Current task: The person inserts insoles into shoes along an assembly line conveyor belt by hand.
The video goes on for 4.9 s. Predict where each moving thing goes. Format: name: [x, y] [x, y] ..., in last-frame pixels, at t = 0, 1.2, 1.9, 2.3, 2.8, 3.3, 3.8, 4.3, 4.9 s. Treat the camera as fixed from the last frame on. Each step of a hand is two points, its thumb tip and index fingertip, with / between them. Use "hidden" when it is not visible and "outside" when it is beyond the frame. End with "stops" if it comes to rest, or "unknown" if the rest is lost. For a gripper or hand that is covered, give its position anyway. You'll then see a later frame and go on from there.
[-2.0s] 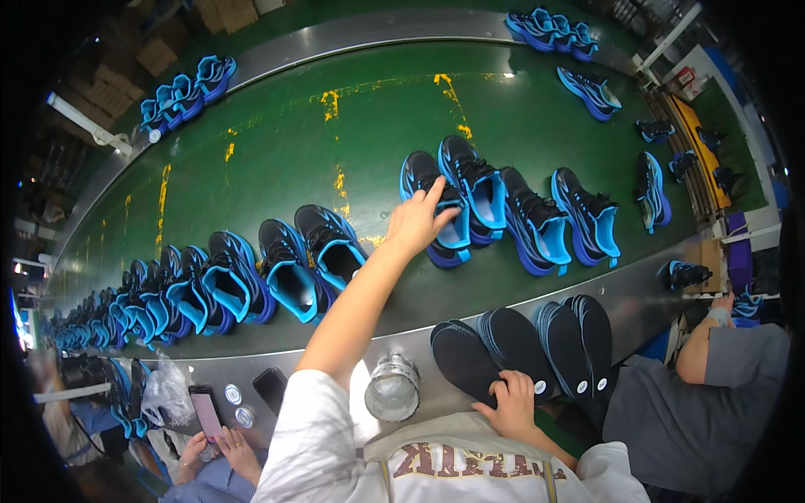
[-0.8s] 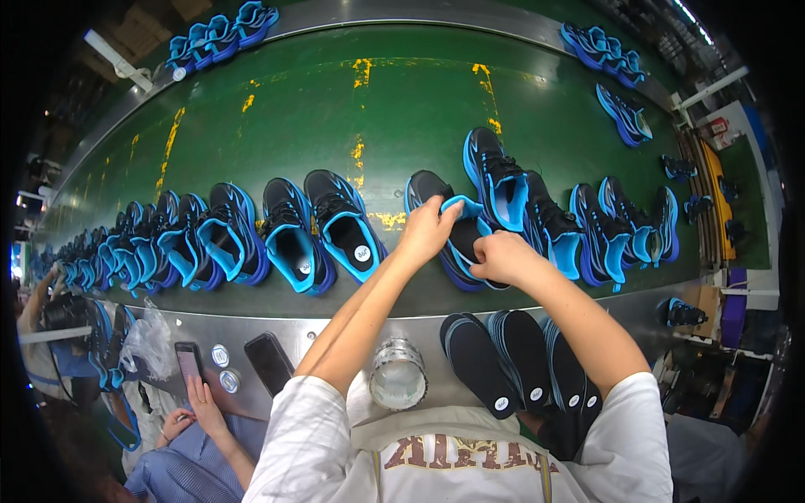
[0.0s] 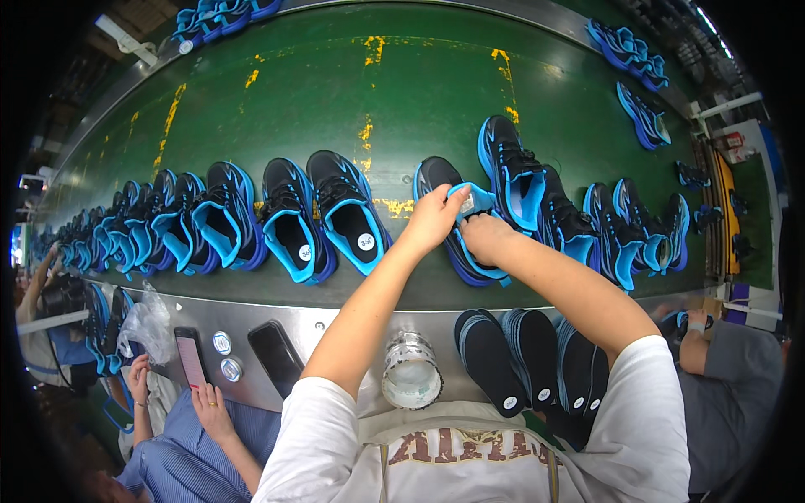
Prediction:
black and blue sneaker: [455, 221] [463, 221] [479, 224] [478, 226] [478, 230] [482, 232] [484, 237] stops
black insole with blue underside: [468, 231] [481, 234] [491, 227] [488, 234] [495, 242] [486, 238] hidden hidden hidden
left hand: [468, 189]/[457, 206] [492, 196]/[480, 205] [491, 205]/[472, 213] [488, 201]/[469, 215] [492, 204]/[469, 209] [490, 199]/[477, 216] [483, 205]/[469, 223] [492, 208]/[478, 225] [511, 205]/[494, 219]
right hand: [476, 243]/[468, 232] [499, 259]/[497, 256] [494, 242]/[500, 246] [503, 261]/[502, 257] [514, 284]/[522, 261] [488, 247]/[487, 243] [490, 258]/[487, 252] [495, 258]/[490, 251] [499, 252]/[485, 236]

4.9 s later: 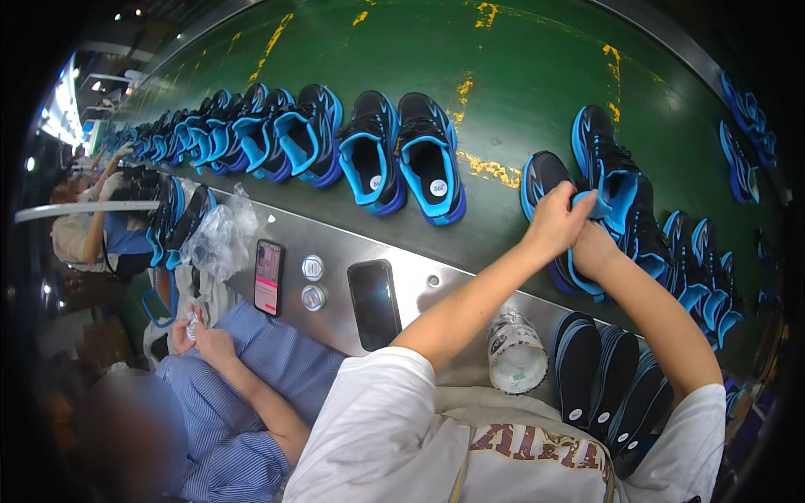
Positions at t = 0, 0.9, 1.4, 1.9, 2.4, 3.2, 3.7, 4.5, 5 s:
black and blue sneaker: [560, 224] [567, 209] [562, 208] [557, 208] [573, 214] stops
black and blue sneaker: [604, 169] [604, 169] [604, 169] [604, 169] [604, 169] [615, 220] [624, 244] [621, 242] [627, 247]
black and blue sneaker: [644, 233] [644, 233] [644, 233] [644, 233] [671, 251] [663, 249] stops
black insole with blue underside: hidden hidden [568, 243] [564, 233] [581, 231] stops
black insole with blue underside: hidden hidden hidden hidden [633, 385] [690, 356] [635, 258] [618, 252] [618, 255]
left hand: [596, 197]/[575, 207] [593, 207]/[580, 193] [579, 199]/[578, 178] [551, 211]/[549, 201] [561, 170]/[556, 176] [644, 192]/[614, 180] [651, 229]/[619, 227] [644, 228]/[619, 235] [644, 228]/[637, 208]
right hand: [571, 247]/[563, 227] [556, 231]/[551, 227] [562, 279]/[572, 270] [569, 302]/[576, 283] [657, 305]/[669, 294] [679, 383]/[680, 377] [626, 283]/[632, 272] [616, 269]/[616, 264] [618, 286]/[618, 280]

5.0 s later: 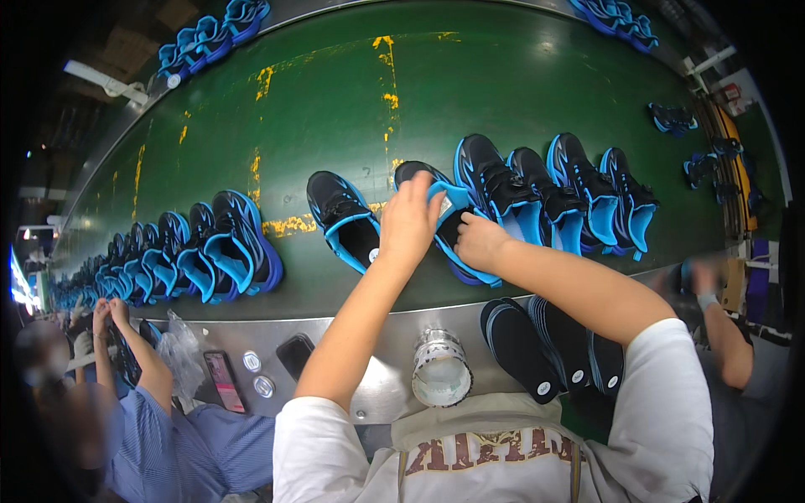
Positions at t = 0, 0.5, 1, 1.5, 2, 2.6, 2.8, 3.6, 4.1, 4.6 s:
black and blue sneaker: [444, 221] [442, 223] [399, 193] stops
black and blue sneaker: [498, 192] [498, 192] [498, 192] [498, 192] [500, 202] [511, 214] [514, 212] stops
black and blue sneaker: [547, 204] [547, 204] [547, 204] [568, 184] stops
black insole with blue underside: [453, 230] [456, 238] [406, 201] stops
black insole with blue underside: hidden hidden hidden [540, 343] [543, 342] [566, 231] [541, 220] [527, 212] [516, 215] [533, 226]
left hand: [442, 195]/[423, 182] [437, 229]/[432, 218] [356, 175]/[353, 183] [463, 214]/[441, 231] [506, 167]/[489, 163] [516, 181]/[503, 188] [522, 184]/[508, 190] [526, 184]/[511, 190] [514, 181]/[504, 193] [522, 202]/[514, 182]
right hand: [469, 259]/[472, 252] [490, 292]/[494, 286] [488, 309]/[489, 278] [583, 238]/[581, 223] [548, 381]/[563, 365] [586, 245]/[586, 242] [562, 242]/[560, 238] [527, 237]/[525, 234] [522, 239]/[522, 234] [532, 264]/[546, 257]

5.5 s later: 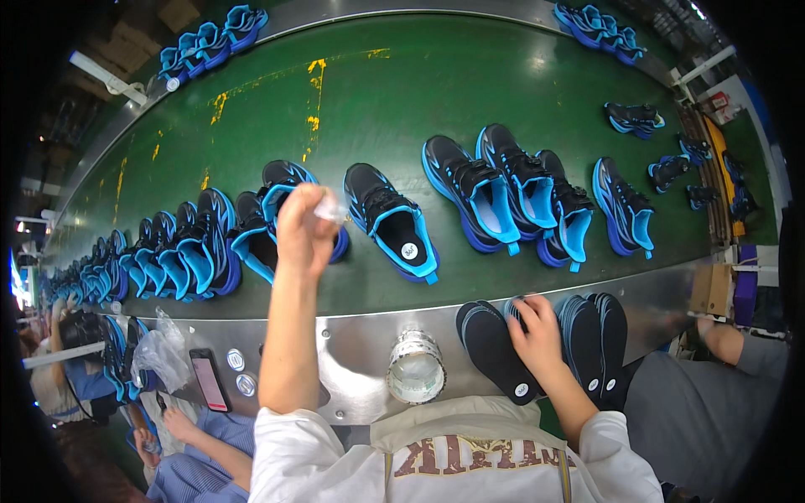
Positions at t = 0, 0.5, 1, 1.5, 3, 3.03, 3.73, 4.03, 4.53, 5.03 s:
black and blue sneaker: [470, 192] [476, 195] [474, 213] [474, 212] [466, 216] [464, 217] [483, 224] [479, 209] [473, 217] [472, 215]
black insole with blue underside: [533, 342] [553, 338] [521, 263] [488, 224] [484, 229] [483, 229] [496, 237] hidden hidden hidden
left hand: [322, 190]/[325, 201] [486, 199]/[467, 183] [476, 175]/[461, 193] [477, 178]/[463, 192] [469, 211]/[464, 197] [468, 212]/[463, 200] [480, 206]/[475, 207] [530, 239]/[523, 243] [484, 268]/[481, 267] [479, 260]/[475, 256]
right hand: [512, 323]/[517, 303] [554, 378]/[567, 368] [524, 258]/[526, 259] [497, 255]/[509, 242] [503, 269]/[503, 255] [508, 273]/[507, 257] [513, 290]/[513, 270] [513, 278]/[519, 262] [519, 293]/[524, 277] [519, 291]/[526, 274]

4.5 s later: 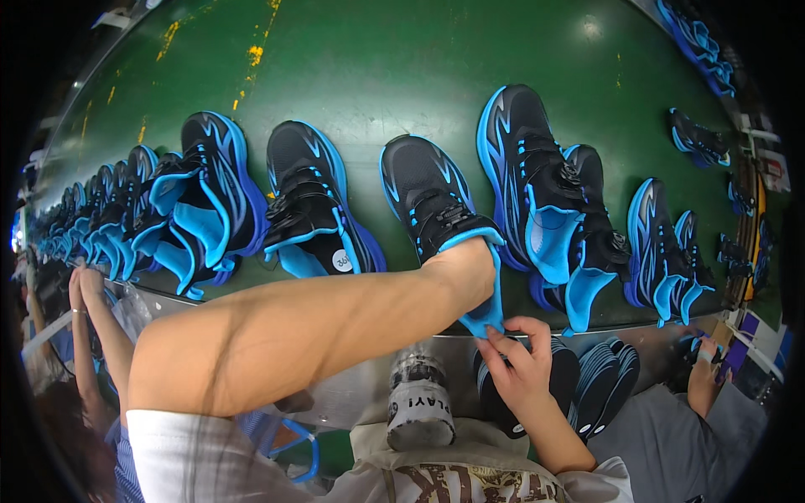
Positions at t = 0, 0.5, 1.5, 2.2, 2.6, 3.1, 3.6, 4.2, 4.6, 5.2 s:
black and blue sneaker: [440, 226] [438, 227] [440, 244] stops
black and blue sneaker: [528, 180] [528, 180] [528, 186] [575, 232] [571, 232] [566, 225] [571, 229] [579, 234] stops
black and blue sneaker: [591, 235] [591, 235] [591, 214] [617, 213] stops
black insole with blue underside: hidden hidden [526, 388] [537, 393] [631, 301] [591, 242] [576, 233] [574, 233] hidden hidden
left hand: [442, 296]/[441, 289] [438, 287]/[434, 279] [541, 197]/[540, 160] [600, 201]/[567, 202] [600, 204]/[564, 190] [596, 196]/[566, 196] [602, 209]/[573, 208] [604, 211]/[583, 212] [606, 229]/[588, 206] [598, 225]/[586, 205]
right hand: [480, 345]/[492, 332] [480, 345]/[495, 331] [575, 284]/[591, 276] [532, 428]/[552, 413] [629, 335]/[632, 331] [578, 267]/[585, 259] [564, 263]/[564, 261] [570, 275]/[566, 261] [544, 241]/[538, 213] [553, 253]/[545, 221]

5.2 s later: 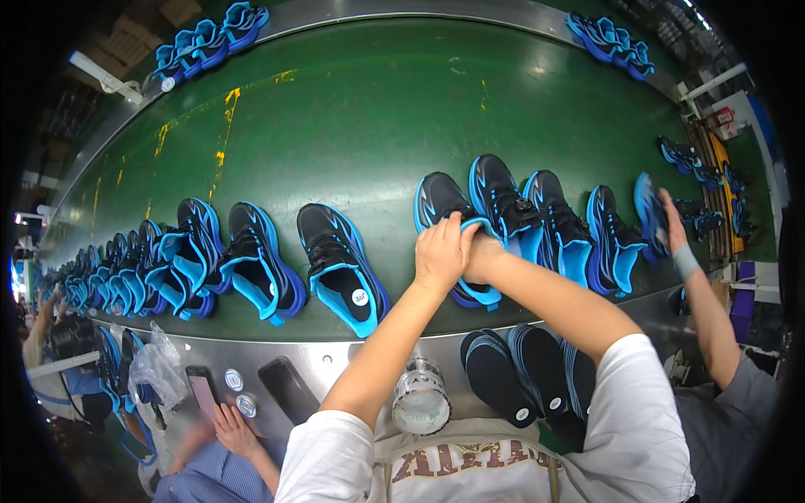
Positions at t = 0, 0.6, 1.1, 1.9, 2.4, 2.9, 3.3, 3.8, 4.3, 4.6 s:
black and blue sneaker: [455, 236] [460, 239] [461, 245] [453, 246] [459, 248] [473, 249] stops
black and blue sneaker: [504, 207] [504, 207] [504, 207] [504, 207] [504, 207] [504, 207] [502, 222] [504, 236] [496, 239] [495, 237]
black insole with blue underside: hidden [476, 257] [477, 277] [468, 260] [473, 263] [498, 275] stops
black insole with blue underside: hidden [553, 362] [553, 362] [558, 358] [560, 358] [639, 289] [609, 281] [526, 241] [512, 245] [501, 242]
left hand: [471, 226]/[457, 214] [466, 212]/[456, 201] [464, 257]/[460, 254] [442, 226]/[430, 211] [461, 230]/[451, 226] [483, 220]/[474, 232] [526, 212]/[511, 190] [545, 218]/[519, 213] [520, 214]/[493, 224] [525, 216]/[492, 225]
right hand: [459, 267]/[453, 244] [479, 300]/[483, 280] [490, 329]/[497, 316] [555, 384]/[566, 366] [559, 385]/[577, 365] [642, 319]/[644, 308] [611, 268]/[605, 270] [523, 266]/[529, 256] [524, 273]/[523, 268] [508, 255]/[509, 253]

